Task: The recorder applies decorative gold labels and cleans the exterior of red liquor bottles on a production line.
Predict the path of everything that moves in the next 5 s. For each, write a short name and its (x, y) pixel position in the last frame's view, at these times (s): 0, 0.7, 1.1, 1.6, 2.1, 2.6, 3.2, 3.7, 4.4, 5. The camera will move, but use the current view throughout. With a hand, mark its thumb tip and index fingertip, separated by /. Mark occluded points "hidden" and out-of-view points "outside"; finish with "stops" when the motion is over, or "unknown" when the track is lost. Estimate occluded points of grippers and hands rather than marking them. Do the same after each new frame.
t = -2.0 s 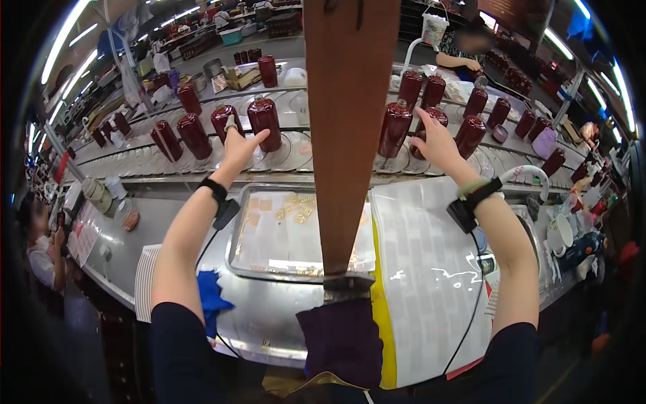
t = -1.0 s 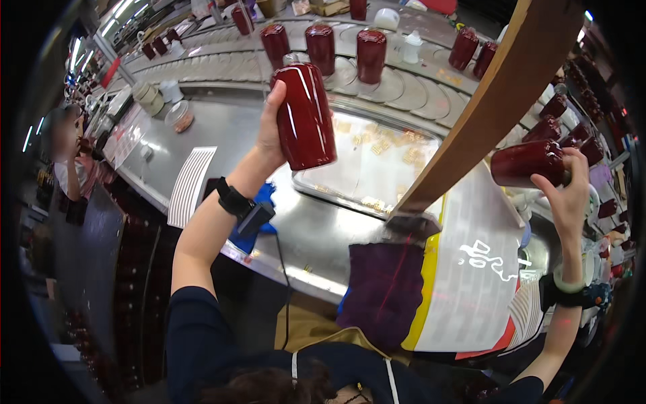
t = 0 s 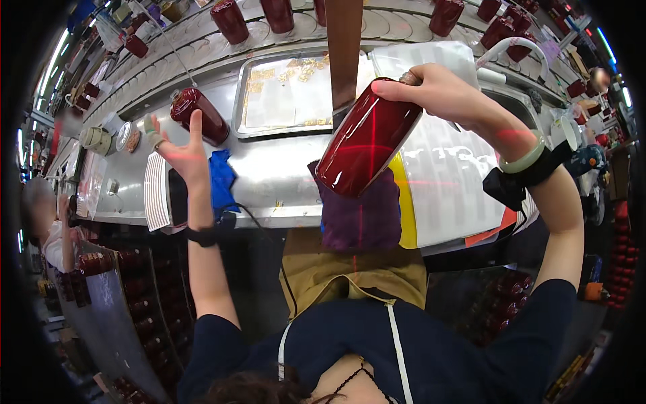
red liquor bottle: (369, 138) (358, 184) (360, 165) stops
thin gold label strip: hidden hidden hidden hidden hidden hidden hidden (417, 196) (368, 217) (367, 217)
small dark scraper: hidden hidden hidden hidden (468, 214) hidden hidden (453, 209) (410, 224) (410, 222)
left hand: (199, 111)/(165, 111) (356, 175)/(361, 168) (354, 157)/(344, 150) (372, 224)/(333, 160) (378, 209)/(366, 154) (370, 211)/(363, 158) (373, 220)/(334, 165) (363, 214)/(335, 169) (356, 213)/(332, 179) unknown
right hand: (375, 92)/(409, 105) (367, 196)/(382, 143) (370, 185)/(393, 140) (378, 188)/(380, 158) (454, 206)/(456, 204) (522, 157)/(527, 161) (546, 149)/(542, 151) (429, 203)/(429, 202) (379, 219)/(385, 219) (379, 216)/(385, 217)

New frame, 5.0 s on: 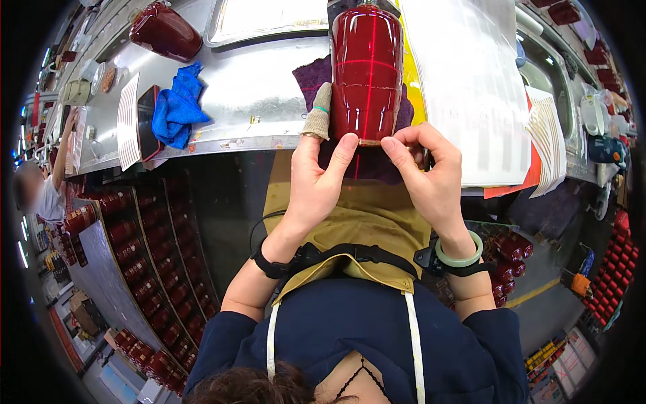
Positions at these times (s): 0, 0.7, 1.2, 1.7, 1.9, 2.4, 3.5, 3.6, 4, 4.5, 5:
thin gold label strip: (369, 143) (367, 144) (365, 143) (367, 144) (366, 143) (372, 144) (376, 145) (373, 144) (375, 145) (389, 143) (375, 145)
small dark scraper: (426, 159) (422, 159) (421, 159) (422, 160) (425, 159) (423, 160) (442, 160) stops
right hand: (385, 144)/(394, 146) (384, 144)/(394, 148) (383, 143)/(395, 148) (383, 143)/(395, 148) (384, 142)/(394, 147) (382, 144)/(393, 148) (403, 150)/(411, 150) stops

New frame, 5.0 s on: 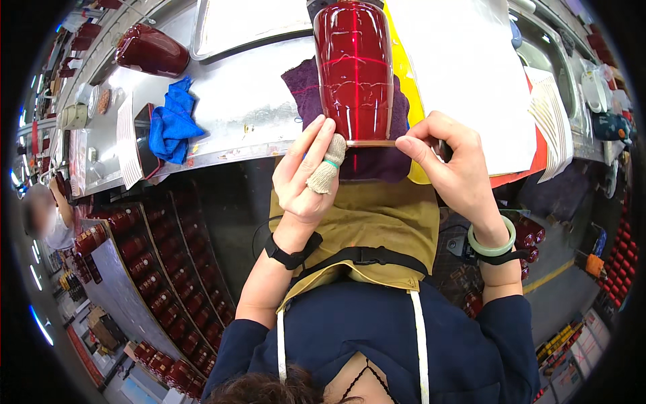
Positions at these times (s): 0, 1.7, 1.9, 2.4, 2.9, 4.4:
small dark scraper: (443, 150) (436, 151) (441, 151) (438, 148) (436, 148) (464, 160)
left hand: (338, 141)/(332, 125) (339, 138)/(332, 122) (338, 141)/(334, 130) (349, 143)/(348, 128) (340, 137)/(332, 122) (338, 140)/(331, 125)
right hand: (402, 144)/(411, 146) (392, 144)/(403, 144) (395, 147)/(405, 146) (397, 142)/(407, 142) (392, 144)/(403, 142) (411, 154)/(422, 149)

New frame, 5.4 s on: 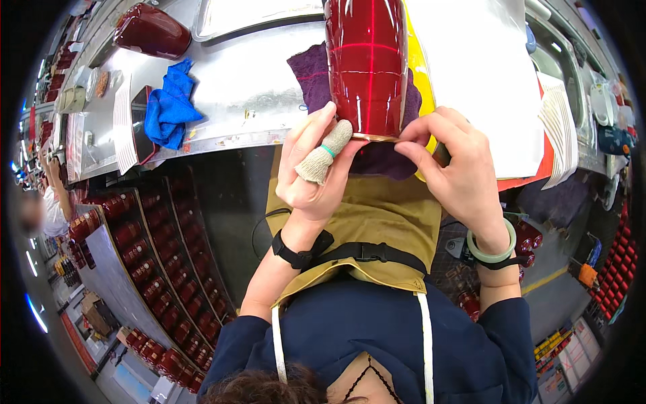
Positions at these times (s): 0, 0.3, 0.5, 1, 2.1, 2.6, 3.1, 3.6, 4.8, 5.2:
thin gold label strip: (374, 137) (372, 140) (378, 141) (373, 141) (388, 137) (381, 136) (377, 135) (381, 136) (389, 134) (374, 136)
small dark scraper: (441, 154) (447, 161) (454, 160) (462, 168) (454, 148) (450, 146) (447, 146) (449, 147) (445, 141) (442, 144)
left hand: (355, 136)/(341, 117) (351, 134)/(336, 117) (352, 135)/(342, 115) (354, 138)/(345, 124) (359, 133)/(363, 120) (348, 133)/(344, 118) (348, 128)/(341, 118) (349, 137)/(341, 118) (363, 136)/(369, 122) (346, 131)/(342, 115)
right hand: (406, 148)/(414, 137) (399, 158)/(402, 149) (405, 156)/(407, 150) (399, 165)/(414, 156) (411, 138)/(421, 137) (406, 136)/(418, 135) (403, 138)/(413, 136) (405, 139)/(415, 139) (402, 132)/(413, 132) (397, 136)/(408, 135)

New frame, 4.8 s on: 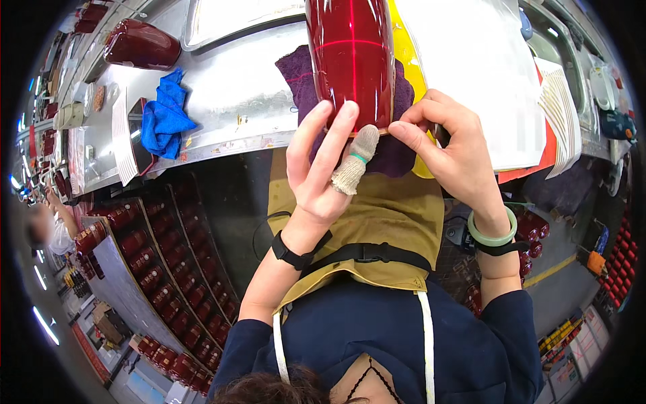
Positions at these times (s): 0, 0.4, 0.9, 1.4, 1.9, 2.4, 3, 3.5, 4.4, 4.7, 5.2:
thin gold label strip: (381, 131) (365, 134) (373, 133) (369, 133) (366, 133) (365, 133) (365, 133) (351, 133) (358, 134) (348, 130) (365, 131)
small dark scraper: (440, 134) (437, 138) (434, 136) (439, 132) (422, 130) (422, 132) (423, 128) (429, 132) (394, 149) stops
left hand: (355, 134)/(358, 120) (337, 131)/(330, 115) (352, 133)/(345, 114) (341, 130)/(334, 119) (340, 129)/(328, 110) (337, 130)/(331, 118) (339, 131)/(325, 112) (377, 134)/(335, 107) (347, 124)/(338, 74) (334, 131)/(312, 85) (334, 127)/(338, 105)
right hand: (394, 129)/(407, 127) (388, 133)/(400, 130) (386, 131)/(399, 127) (394, 122)/(402, 125) (381, 118)/(392, 125) (378, 124)/(389, 128) (383, 115)/(388, 126) (447, 101)/(424, 86) (398, 122)/(400, 115) stops

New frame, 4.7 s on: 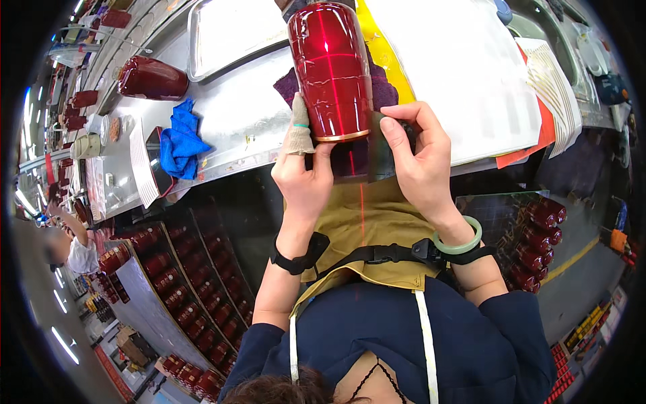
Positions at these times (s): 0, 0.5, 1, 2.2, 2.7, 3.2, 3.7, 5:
thin gold label strip: (343, 136) (356, 135) hidden (347, 135) stops
small dark scraper: (384, 145) (384, 145) (384, 146) (479, 141) (479, 122) (478, 101) (473, 18) hidden
translucent white cover sheet: (449, 67) (449, 67) (449, 67) (449, 67) (450, 58) (440, 22) outside (589, 166)
left hand: (333, 139)/(305, 101) (330, 136)/(329, 115) (350, 134)/(356, 122) (340, 137)/(305, 102) (336, 138)/(307, 106) (340, 143)/(307, 105) (326, 157)/(300, 105) (310, 142)/(290, 99)
right hand: (384, 121)/(385, 115) (382, 121)/(384, 113) (384, 119)/(385, 112) (451, 150)/(465, 137) (452, 165)/(453, 159) (469, 104)/(468, 96) (465, 36)/(465, 10) (592, 209)/(593, 208)

